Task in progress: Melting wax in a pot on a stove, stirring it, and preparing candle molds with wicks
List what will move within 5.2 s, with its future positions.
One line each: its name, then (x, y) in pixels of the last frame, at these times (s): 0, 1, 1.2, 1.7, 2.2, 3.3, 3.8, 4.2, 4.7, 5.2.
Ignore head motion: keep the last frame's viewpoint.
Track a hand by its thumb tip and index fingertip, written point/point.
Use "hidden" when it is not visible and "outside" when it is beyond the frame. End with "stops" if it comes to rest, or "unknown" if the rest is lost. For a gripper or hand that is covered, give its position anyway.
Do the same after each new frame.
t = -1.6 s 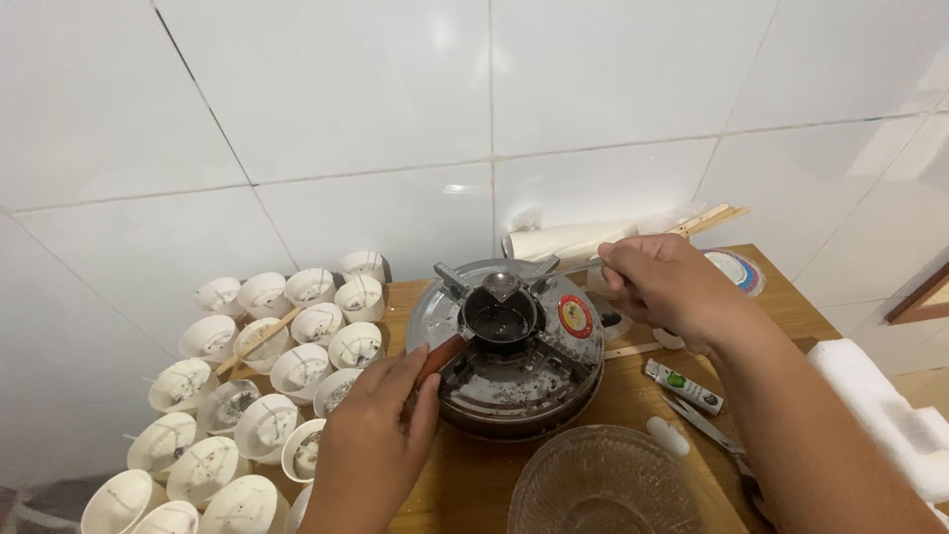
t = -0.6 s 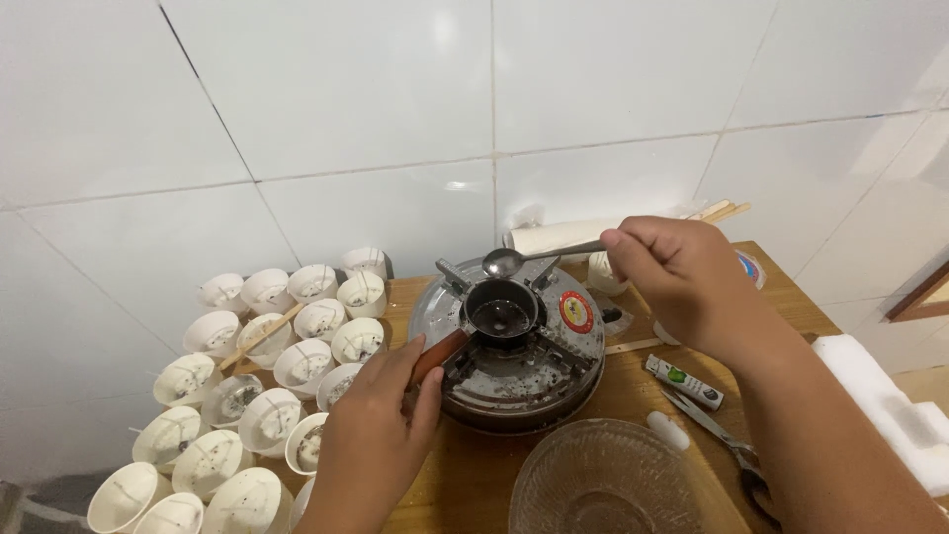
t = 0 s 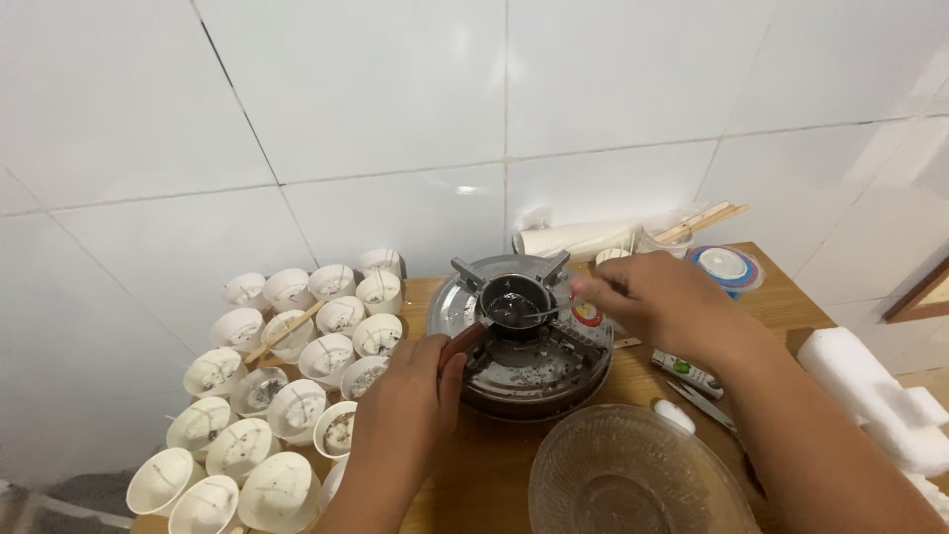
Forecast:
small black pot with wooden handle: (515, 307) (510, 302) (511, 302) (505, 288) (507, 292) (514, 315) stops
left hand: (460, 361)/(447, 350) (454, 360)/(442, 351) (458, 359)/(444, 352) (448, 353)/(438, 342) (447, 354)/(436, 342) (480, 390)/(450, 397) (477, 394)/(445, 400) (468, 402)/(449, 402) stops
right hand: (574, 283)/(626, 316) (635, 333)/(633, 334) (633, 338)/(634, 340) (631, 340)/(635, 344) (634, 339)/(636, 347) (619, 344)/(645, 351) (627, 344)/(646, 354) (629, 329)/(665, 344) (606, 319)/(630, 332) (578, 307)/(592, 296)

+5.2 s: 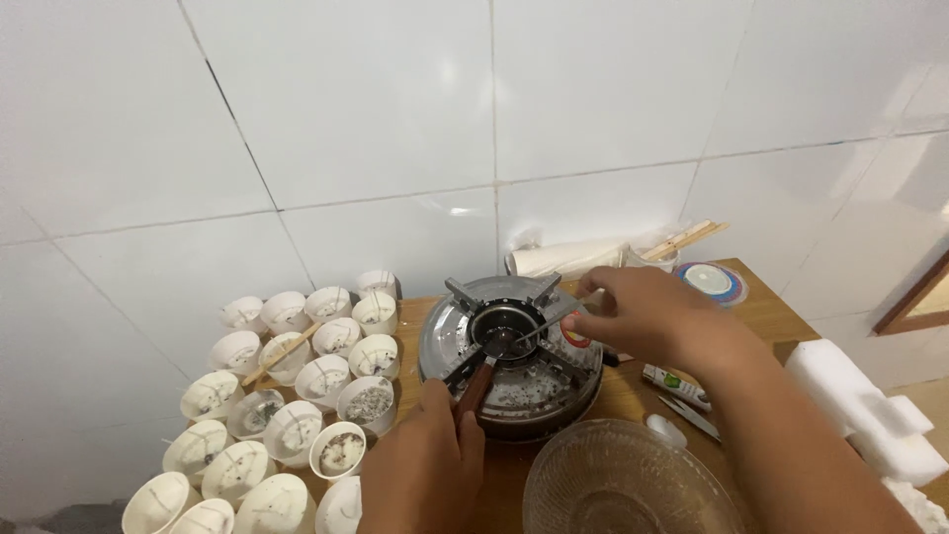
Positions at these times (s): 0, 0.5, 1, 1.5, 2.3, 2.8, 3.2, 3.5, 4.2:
small metal spoon: (546, 325) (549, 318) (553, 299) (556, 326) (557, 302) (560, 301) (549, 292) (542, 292) (550, 314)
left hand: (469, 417)/(448, 423) (470, 410)/(444, 420) (473, 410)/(443, 423) (475, 410)/(444, 418) (476, 410)/(445, 419) (485, 412)/(447, 427) (488, 419)/(451, 431) (487, 420)/(454, 428) (476, 416)/(448, 433)
right hand: (568, 324)/(582, 314) (574, 323)/(589, 341) (564, 289)/(585, 315) (551, 332)/(554, 336) (556, 307)/(565, 316) (555, 313)/(558, 312) (557, 301)/(563, 313) (558, 300)/(554, 312) (590, 299)/(617, 309)

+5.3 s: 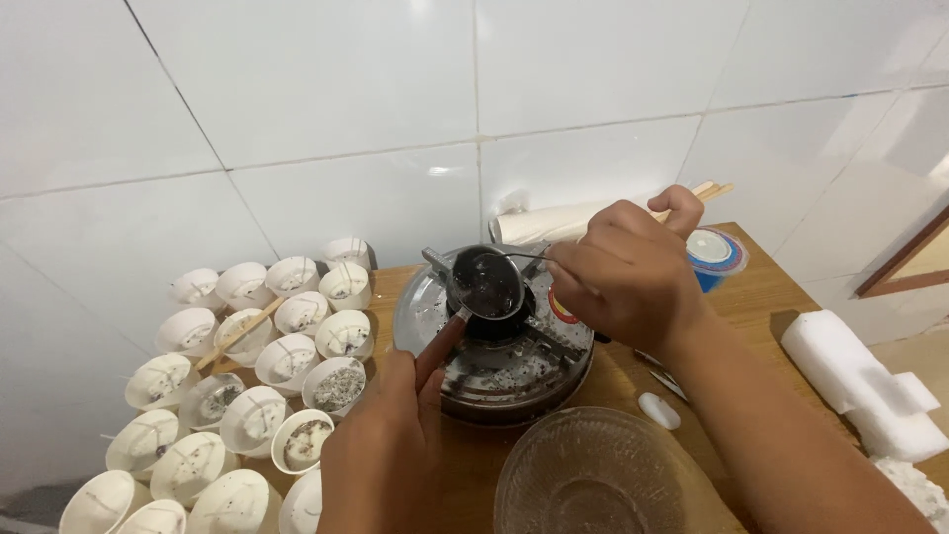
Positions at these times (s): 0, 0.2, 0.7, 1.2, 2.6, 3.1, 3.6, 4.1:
small black pot with wooden handle: (488, 283) (481, 278) (473, 279) (473, 280) (492, 305) stops
small metal spoon: (523, 255) (525, 259) (528, 284) (521, 260) (537, 299) (526, 313) stops
left hand: (437, 379)/(411, 392) (433, 374)/(408, 390) (428, 370)/(398, 391) (428, 371)/(398, 392) (456, 397)/(435, 406) (463, 404)/(431, 419) (468, 412)/(429, 426) (455, 403)/(430, 421)
right hand: (561, 245)/(568, 271) (560, 247)/(575, 275) (567, 260)/(601, 288) (583, 243)/(567, 264) (570, 282)/(595, 307) (591, 254)/(586, 179) (630, 322)/(628, 298) (621, 343)/(620, 339)

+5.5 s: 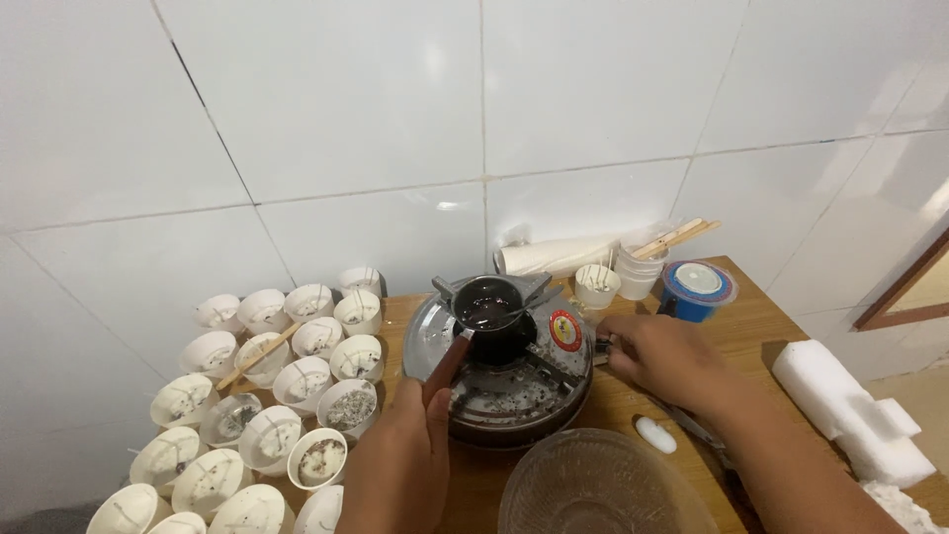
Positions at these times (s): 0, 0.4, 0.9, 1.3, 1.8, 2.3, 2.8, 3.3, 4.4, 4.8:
small metal spoon: (528, 307) (528, 307) (528, 307) (528, 307) (528, 307) (518, 301) (521, 313) (522, 286) (518, 288) (526, 284)
left hand: (442, 394)/(429, 411) (444, 391)/(428, 410) (441, 397)/(421, 415) (419, 381)/(408, 387) (436, 385)/(411, 372) (442, 389)/(416, 345) (434, 384)/(424, 364) (434, 382)/(420, 392) (431, 382)/(408, 394) (428, 377)/(412, 388)
right hand: (620, 355)/(612, 347) (619, 339)/(594, 328) (627, 337)/(595, 304) (636, 320)/(628, 293) (552, 331)/(599, 356) (544, 299)/(557, 310) (546, 290)/(554, 324) (558, 264)/(567, 297) (548, 285)/(570, 297) (549, 282)/(580, 296)

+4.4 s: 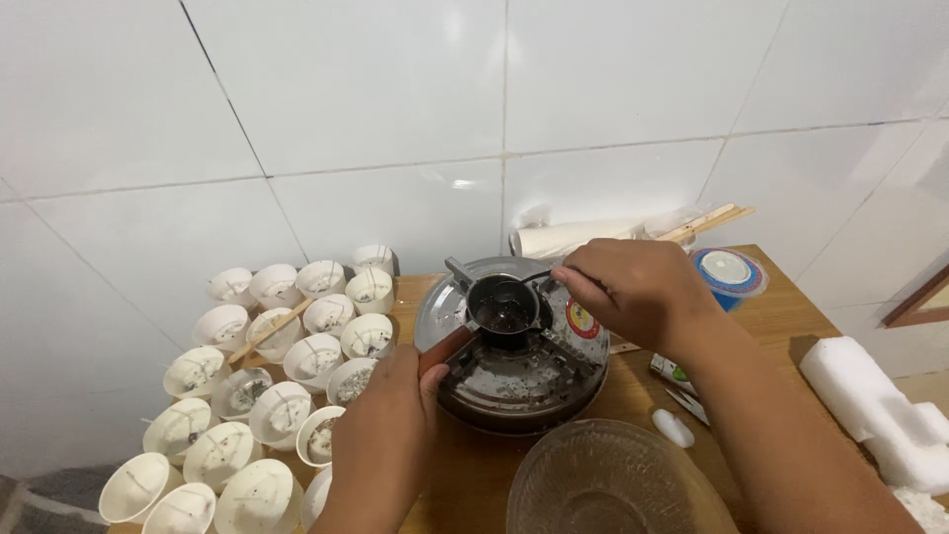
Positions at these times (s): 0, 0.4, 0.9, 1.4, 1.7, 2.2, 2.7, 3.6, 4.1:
small metal spoon: (535, 276) (542, 273) (537, 295) (546, 271) (540, 274) (541, 299) (545, 269) (542, 288) (550, 283)
left hand: (440, 368)/(416, 380) (437, 364)/(421, 373) (432, 363)/(418, 368) (435, 364)/(418, 368) (440, 367)/(421, 363) (435, 363)/(418, 358) (437, 365)/(421, 361) (437, 358)/(426, 367) (443, 366)/(426, 378)
right hand: (565, 273)/(589, 286) (567, 270)/(600, 285) (568, 265)/(571, 298) (574, 259)/(603, 287) (562, 276)/(579, 283) (570, 265)/(602, 304) (582, 255)/(581, 272) (573, 262)/(570, 287) (572, 274)/(595, 290)

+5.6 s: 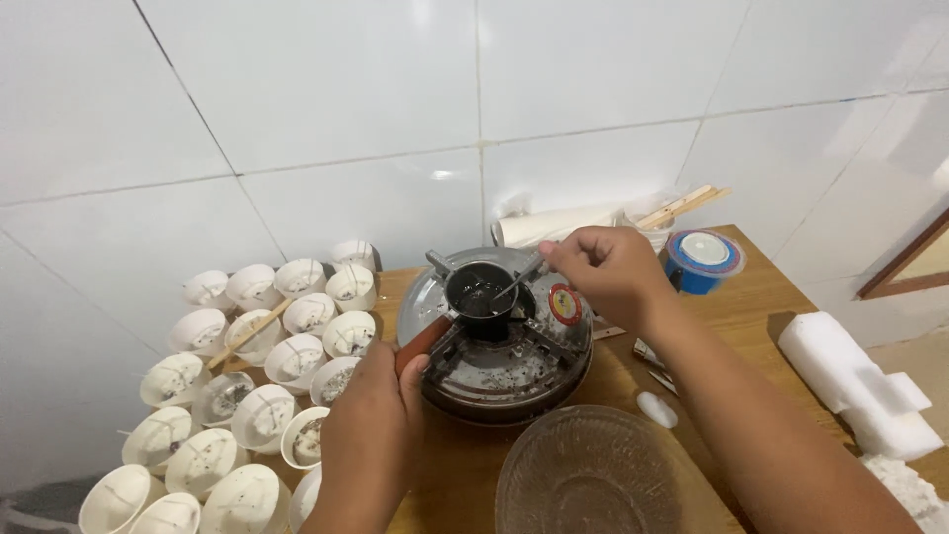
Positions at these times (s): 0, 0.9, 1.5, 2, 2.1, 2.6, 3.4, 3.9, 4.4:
left hand: (417, 358)/(401, 360) (426, 357)/(404, 383) (425, 357)/(404, 344) (414, 359)/(397, 346) (423, 362)/(395, 345) (446, 426)/(431, 464) (451, 462)/(442, 455) (438, 449)/(414, 467) (485, 479)/(480, 439)
right hand: (543, 247)/(567, 283) (633, 249)/(629, 277) (638, 300)/(652, 327) (629, 316)/(616, 342) (619, 334)/(652, 350) (617, 360)/(640, 374) (621, 373)/(585, 371) (633, 358)/(629, 372) (683, 374)/(684, 375)

